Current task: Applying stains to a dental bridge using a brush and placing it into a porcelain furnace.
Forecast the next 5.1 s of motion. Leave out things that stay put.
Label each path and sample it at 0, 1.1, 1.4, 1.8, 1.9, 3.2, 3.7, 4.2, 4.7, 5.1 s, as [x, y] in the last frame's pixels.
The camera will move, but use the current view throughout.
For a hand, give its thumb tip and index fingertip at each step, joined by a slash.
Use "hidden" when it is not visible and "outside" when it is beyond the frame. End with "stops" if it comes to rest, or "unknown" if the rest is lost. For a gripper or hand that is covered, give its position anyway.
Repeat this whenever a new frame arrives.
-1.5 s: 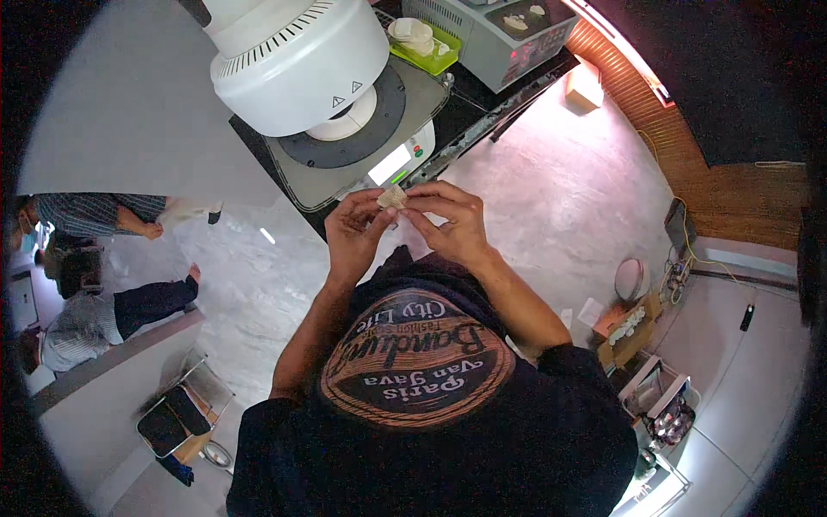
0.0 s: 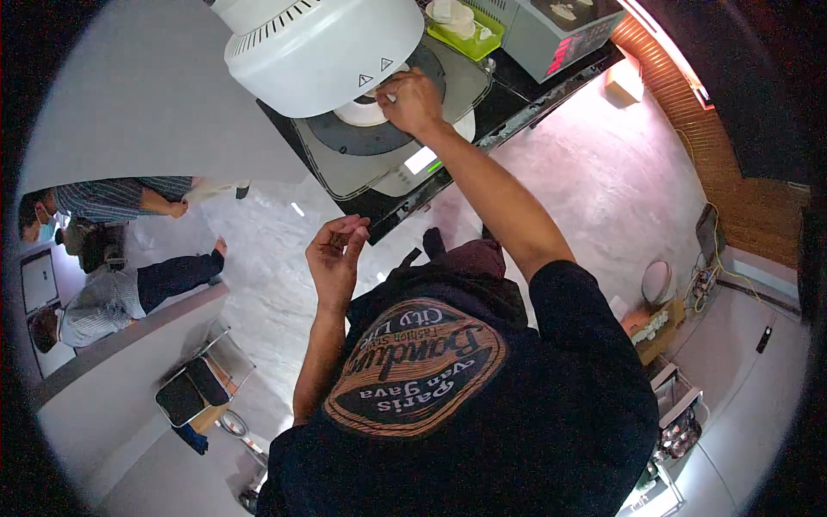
left hand: [364, 225]/[358, 216] [360, 223]/[354, 215] [362, 223]/[357, 215] [386, 220]/[382, 211] [394, 221]/[390, 211] [545, 240]/[550, 203] [551, 233]/[541, 240] [509, 372]/[506, 366] [412, 481]/[416, 476] [361, 489]/[363, 484]
right hand: [382, 94]/[379, 89] [375, 93]/[376, 84] [455, 88]/[450, 82] [459, 167]/[459, 148] [453, 171]/[459, 143] [479, 242]/[473, 217] [524, 259]/[521, 247] [498, 360]/[500, 345] [404, 448]/[414, 431] [379, 479]/[387, 464]

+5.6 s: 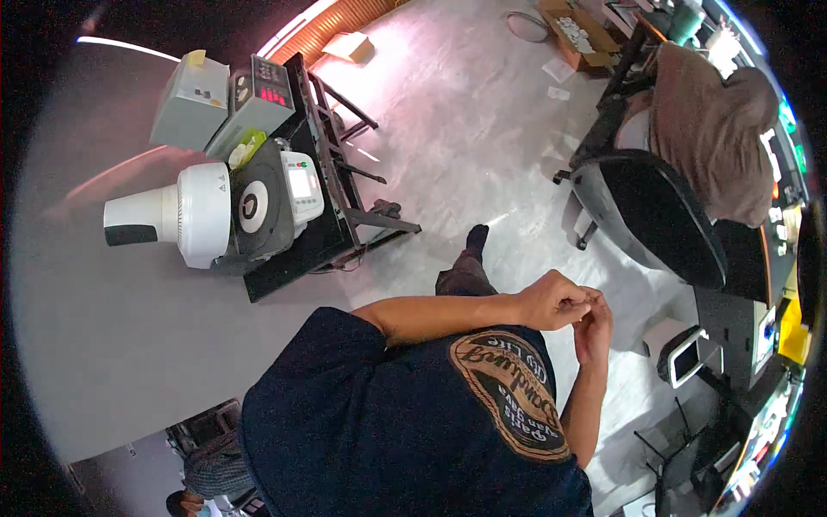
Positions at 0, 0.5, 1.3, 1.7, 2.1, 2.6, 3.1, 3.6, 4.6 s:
left hand: [586, 306]/[568, 307] [503, 163]/[490, 180] [467, 161]/[471, 169] [398, 115]/[376, 100] [340, 85]/[302, 101] [317, 72]/[287, 82] [373, 99]/[379, 96] [402, 105]/[412, 110] [561, 493]/[556, 490]
right hand: [590, 293]/[584, 284] [528, 180]/[522, 177] [503, 169]/[498, 167] [492, 163]/[488, 162] [492, 161]/[487, 158] [496, 166]/[492, 163] [495, 168]/[491, 166] [495, 175]/[490, 172] [535, 316]/[533, 312]

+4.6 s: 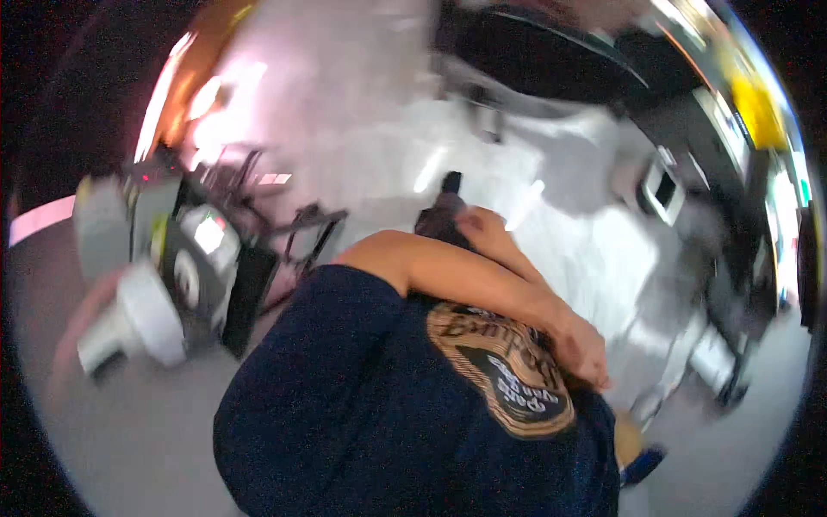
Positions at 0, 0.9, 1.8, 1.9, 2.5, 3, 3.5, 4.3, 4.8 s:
small white tissue wad: hidden hidden hidden hidden hidden [759, 201] [768, 218] hidden hidden
left hand: [594, 383]/[590, 381] [688, 398]/[683, 390] [756, 255]/[765, 236] [757, 243]/[765, 223] [764, 196]/[764, 184] [762, 219]/[762, 209] [765, 213]/[764, 205] [768, 200]/[767, 194] [775, 202]/[774, 196]
right hand: [463, 221]/[461, 219] [691, 278]/[689, 272] [765, 277]/[764, 274] [769, 256]/[768, 254] [767, 215]/[768, 213] [760, 204]/[760, 202] [768, 221]/[768, 222] [781, 266]/[781, 266] [776, 257]/[776, 259]

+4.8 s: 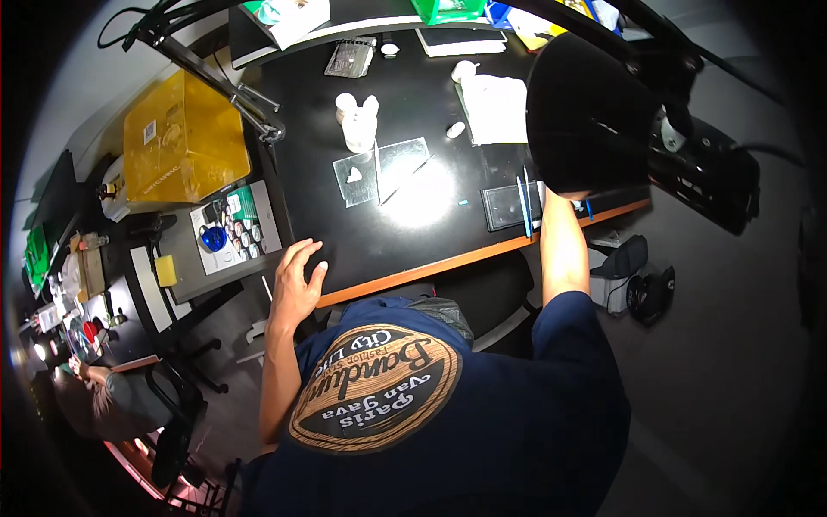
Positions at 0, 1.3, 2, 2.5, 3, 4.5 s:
small white tissue wad: hidden [474, 144] [491, 158] [459, 169] [429, 211] [391, 261]
left hand: [321, 260]/[317, 241] [317, 286]/[312, 268] [314, 289]/[310, 270] [317, 292]/[314, 273] [324, 293]/[322, 274] [304, 306]/[301, 288]
right hand: [547, 153]/[550, 153] [486, 142]/[481, 138] [499, 160]/[498, 156] [466, 163]/[468, 164] [434, 210]/[430, 211] [403, 269]/[399, 266]

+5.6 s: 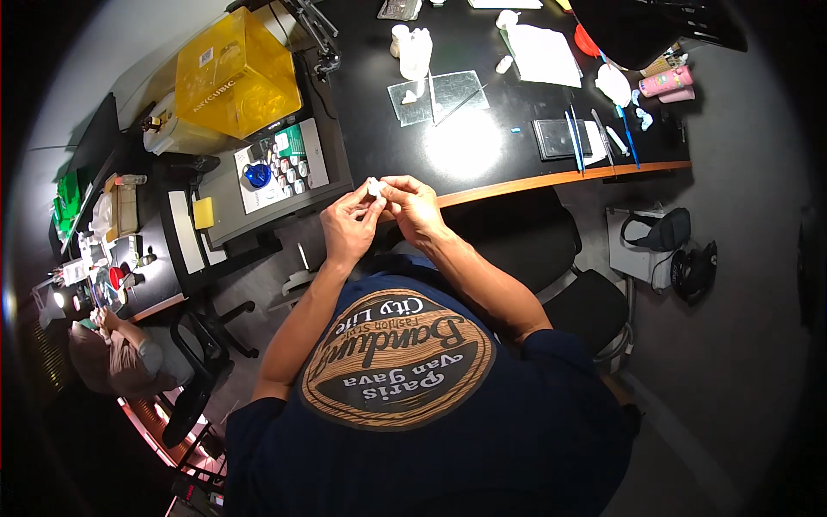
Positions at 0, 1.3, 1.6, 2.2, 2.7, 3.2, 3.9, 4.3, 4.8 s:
small white tissue wad: [375, 187] [384, 200] [356, 220] [306, 319] hidden hidden hidden hidden hidden
left hand: [380, 195]/[373, 176] [385, 198]/[391, 194] [350, 224]/[354, 220] [297, 319]/[295, 325] [348, 200]/[345, 212] [415, 163]/[386, 137] [399, 155]/[356, 143] [405, 154]/[373, 135] [381, 154]/[349, 143]
right hand: [383, 182]/[381, 176] [394, 188]/[390, 188] [411, 188]/[407, 187] [415, 195]/[411, 195] [427, 175]/[423, 176] [456, 174]/[457, 170] [460, 169]/[470, 168] [460, 180]/[465, 174] [559, 215]/[559, 213]

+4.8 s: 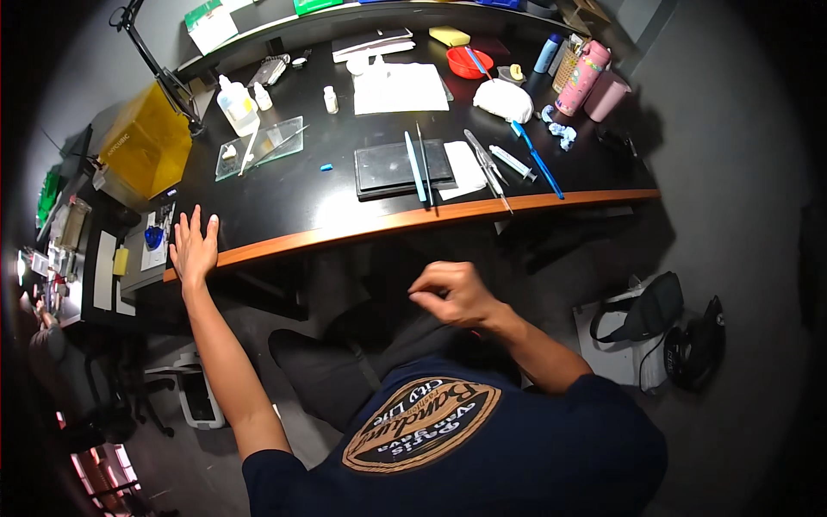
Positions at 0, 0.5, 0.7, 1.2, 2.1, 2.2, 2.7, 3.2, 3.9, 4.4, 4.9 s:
small blue syringe cap: [326, 167] [326, 167] [326, 167] [332, 167] [341, 188] [344, 189] [337, 190] [355, 179] [505, 142] [498, 141] [497, 145]
white paste syringe: [512, 162] [512, 162] [512, 161] [513, 160] [370, 182] [371, 181] [368, 183] [388, 182] [522, 156] [516, 155] [513, 156]
black rectangular palette case: [403, 168] [403, 168] [403, 168] [403, 168] [403, 168] [403, 168] [403, 168] [403, 168] [414, 170] [396, 163] [306, 185]
light blue handled brush: [415, 167] [415, 167] [415, 167] [415, 167] [415, 167] [415, 167] [415, 167] [415, 167] [421, 170] [395, 165] [304, 186]
thin dark brush: [425, 165] [425, 165] [425, 165] [425, 165] [425, 165] [425, 165] [425, 165] [425, 165] [431, 167] [407, 163] [312, 182]
left hand: [214, 214]/[194, 202] [309, 193]/[300, 158] [320, 172]/[318, 155] [325, 166]/[324, 162] [339, 187]/[342, 188] [340, 188]/[343, 187] [339, 191]/[341, 188] [342, 200]/[339, 178] [395, 196]/[406, 129] [369, 197]/[382, 127] [286, 220]/[289, 149]
right hand: [418, 292]/[418, 288] [488, 177]/[488, 174] [490, 159]/[489, 156] [520, 160]/[527, 156] [391, 183]/[385, 174] [393, 182]/[386, 174] [381, 179]/[383, 175] [411, 159]/[422, 180] [535, 155]/[535, 160] [527, 151]/[529, 158] [526, 152]/[529, 158]

